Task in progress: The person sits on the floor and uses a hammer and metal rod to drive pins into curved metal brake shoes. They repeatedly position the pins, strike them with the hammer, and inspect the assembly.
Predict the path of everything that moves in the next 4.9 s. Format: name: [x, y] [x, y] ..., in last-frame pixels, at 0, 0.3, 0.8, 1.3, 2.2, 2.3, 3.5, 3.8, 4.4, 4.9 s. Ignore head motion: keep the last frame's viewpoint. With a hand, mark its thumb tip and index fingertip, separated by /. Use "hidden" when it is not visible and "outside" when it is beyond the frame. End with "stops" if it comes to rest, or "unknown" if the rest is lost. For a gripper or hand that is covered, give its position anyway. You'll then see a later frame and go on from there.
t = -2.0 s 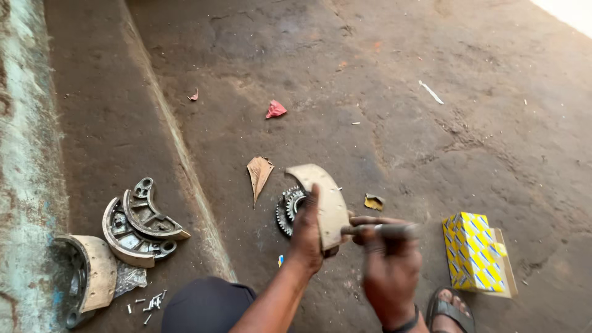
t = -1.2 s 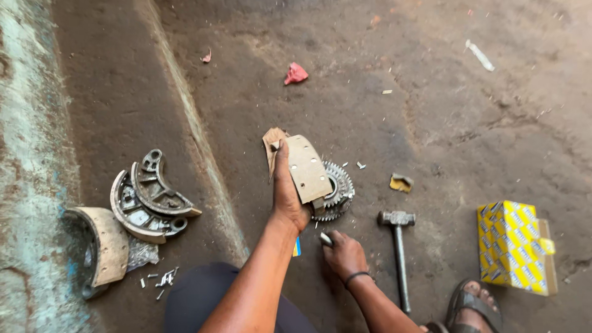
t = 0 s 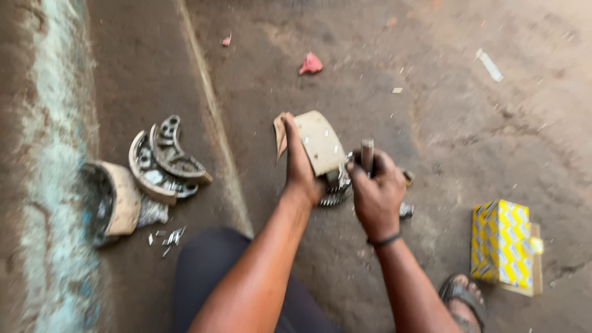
curved brake shoe with tan lining: [320, 145] [324, 141] [332, 139] [336, 133] [331, 149] [326, 152] [320, 151] [322, 149] [319, 149] [328, 145]
metal punch rod: [367, 159] [353, 158] [348, 169] [349, 169] [349, 169] [340, 172] [421, 151] [403, 152] [359, 156] [421, 169]
small metal rivet pin: [350, 156] [342, 152] [331, 165] [335, 169] [328, 168] [327, 168] [319, 166] [321, 167] [321, 169] [328, 168]
left hand: [283, 121]/[319, 123] [293, 117]/[327, 122] [308, 118]/[338, 121] [314, 119]/[342, 116] [308, 126]/[338, 134] [302, 129]/[332, 138] [289, 126]/[316, 122] [289, 126]/[317, 121] [288, 125]/[317, 124] [299, 121]/[324, 119]
right hand: [353, 163]/[357, 154] [337, 161]/[348, 167] [334, 170]/[343, 176] [338, 174]/[349, 181] [336, 175]/[342, 176] [329, 175]/[337, 172] [380, 139]/[384, 130] [380, 153]/[381, 147] [358, 157]/[365, 144] [366, 164]/[371, 151]

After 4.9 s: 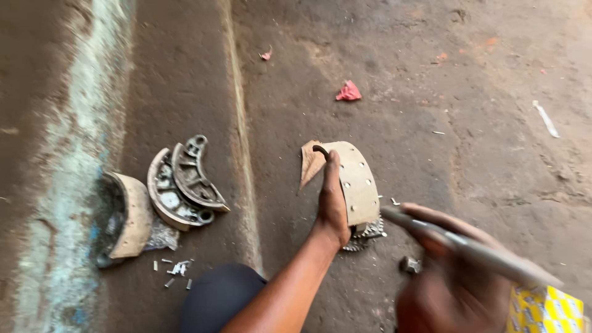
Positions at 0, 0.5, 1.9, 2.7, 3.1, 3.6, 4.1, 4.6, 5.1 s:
curved brake shoe with tan lining: [355, 184] [358, 186] [359, 174] [354, 186] [358, 179] [356, 214] [359, 216] [377, 188] [396, 198]
metal punch rod: [467, 246] [509, 275] [390, 222] [419, 225] [388, 228] [380, 252] [381, 251] [377, 239] [381, 239]
left hand: [329, 156]/[354, 153] [334, 155]/[359, 161] [330, 157]/[358, 155] [341, 160]/[353, 164] [370, 180]/[353, 186] [350, 167]/[348, 162] [356, 172]/[356, 171] [368, 228]/[357, 191] [363, 221]/[378, 198]
right hand: [401, 224]/[409, 211] [390, 236]/[394, 224] [389, 203]/[398, 187] [399, 224]/[400, 220] [369, 216]/[374, 216] [375, 230]/[369, 237] [375, 230]/[375, 236] [370, 228]/[368, 226] [376, 228]/[374, 228]

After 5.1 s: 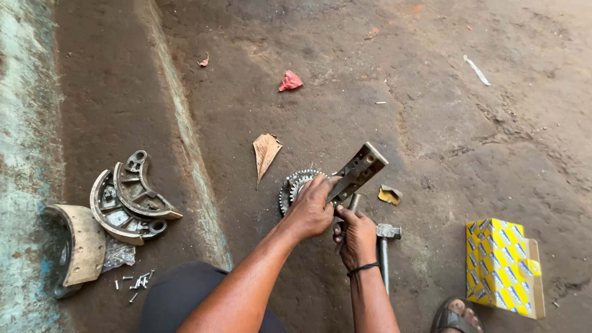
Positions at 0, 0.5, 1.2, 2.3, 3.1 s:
metal punch rod: [349, 217] [351, 215] [366, 188] [353, 192] [364, 196]
left hand: [327, 204]/[336, 178] [326, 203]/[336, 176] [321, 204]/[348, 175] [322, 206]/[333, 168] [320, 206]/[332, 170]
right hand: [342, 207]/[341, 208] [338, 205]/[340, 207] [357, 187]/[365, 183] [352, 192]/[358, 168] [368, 196]/[378, 173]

